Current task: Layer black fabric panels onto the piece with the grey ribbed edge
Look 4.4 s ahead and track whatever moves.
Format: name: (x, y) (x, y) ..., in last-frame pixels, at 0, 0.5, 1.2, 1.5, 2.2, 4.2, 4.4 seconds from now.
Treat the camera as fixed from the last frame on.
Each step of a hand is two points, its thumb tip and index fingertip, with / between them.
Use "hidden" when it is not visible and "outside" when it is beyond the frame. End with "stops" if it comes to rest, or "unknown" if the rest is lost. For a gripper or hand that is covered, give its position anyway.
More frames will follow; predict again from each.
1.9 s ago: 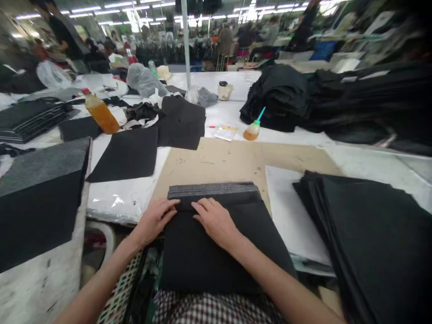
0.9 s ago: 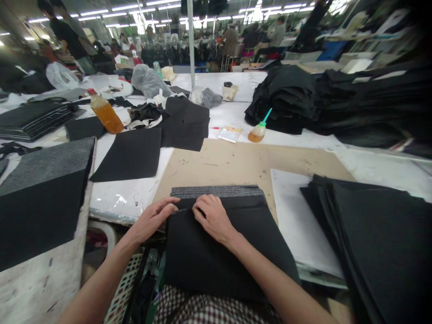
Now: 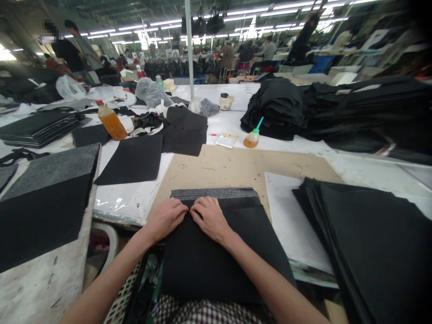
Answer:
black fabric panel: (223, 250) (226, 250) (216, 236) (214, 238) (213, 241) outside outside
left hand: (185, 212)/(188, 212) (181, 214)/(184, 214) (175, 219)/(184, 214) (172, 221)/(182, 214) (167, 223)/(175, 217) (212, 207)/(207, 196) (228, 211)/(228, 206)
right hand: (192, 211)/(192, 213) (193, 212)/(192, 210) (197, 216)/(190, 214) (190, 219)/(183, 214) (188, 222)/(179, 213) outside unknown

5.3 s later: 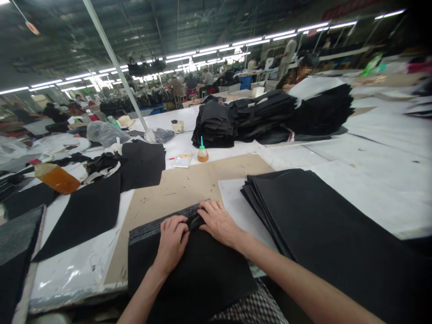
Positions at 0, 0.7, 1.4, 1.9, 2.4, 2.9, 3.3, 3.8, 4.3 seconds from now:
black fabric panel: (192, 270) (190, 246) (190, 247) (186, 250) (188, 253) (192, 265) stops
left hand: (187, 231)/(189, 233) (184, 233)/(191, 221) (184, 235)/(194, 223) (168, 237)/(170, 221) (170, 234)/(168, 219) (195, 226)/(193, 216) (191, 220)/(196, 216) (190, 222)/(198, 218) (191, 224)/(199, 219)
right hand: (201, 226)/(198, 215) (212, 227)/(216, 216) (230, 194)/(223, 184) (204, 223)/(200, 222) (204, 224)/(201, 226) (210, 216)/(206, 211) (211, 211)/(207, 212) (213, 215)/(209, 216) (213, 217)/(209, 218)

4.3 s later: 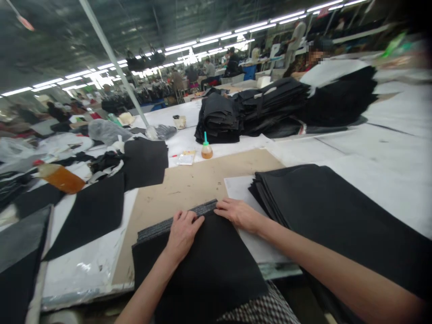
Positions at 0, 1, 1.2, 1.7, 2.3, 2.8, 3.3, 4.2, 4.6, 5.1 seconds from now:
black fabric panel: (201, 268) (189, 247) (190, 248) (187, 247) (180, 249) (197, 273) (194, 271) (198, 276) (191, 276) (193, 278)
left hand: (198, 224)/(206, 219) (191, 226)/(193, 224) (185, 230)/(187, 226) (180, 232)/(183, 227) (164, 241)/(168, 234) (144, 249)/(152, 240) (138, 253)/(147, 242) (136, 257)/(142, 248) (148, 253)/(146, 240) unknown
right hand: (221, 217)/(216, 218) (215, 228)/(199, 219) (216, 228)/(198, 219) (203, 232)/(188, 225) (190, 233)/(175, 229) (173, 243)/(159, 235) (155, 249)/(149, 242) (153, 253)/(149, 247) (206, 230)/(199, 224) (188, 247)/(190, 239)

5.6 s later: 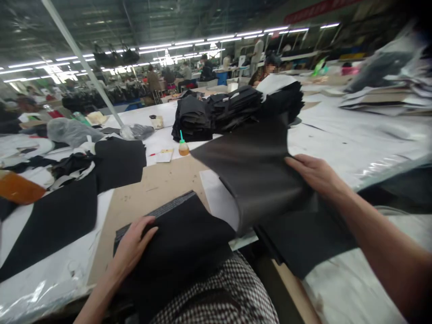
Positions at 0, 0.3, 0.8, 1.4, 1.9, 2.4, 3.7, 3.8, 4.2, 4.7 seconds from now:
black fabric panel: (253, 171) (295, 205) (291, 202) stops
black fabric panel: (172, 252) (180, 254) (182, 253) (179, 237) (178, 234) (179, 236) (181, 248) (182, 249) (181, 252) (179, 253)
left hand: (154, 227)/(154, 220) (174, 213)/(174, 209) (175, 212)/(175, 212) (175, 212)/(179, 212) (161, 220)/(158, 205) (144, 222)/(143, 208) (174, 208)/(182, 204) (175, 208)/(182, 204) (175, 209)/(181, 204) (156, 220)/(163, 214)
right hand: (286, 159)/(285, 166) (311, 181)/(315, 184) (223, 191)/(214, 187) (191, 207)/(194, 197) (187, 209)/(186, 204) (188, 209)/(187, 206) (193, 200)/(190, 201) (194, 200)/(192, 200) (189, 203)/(188, 203) (183, 211)/(172, 206)

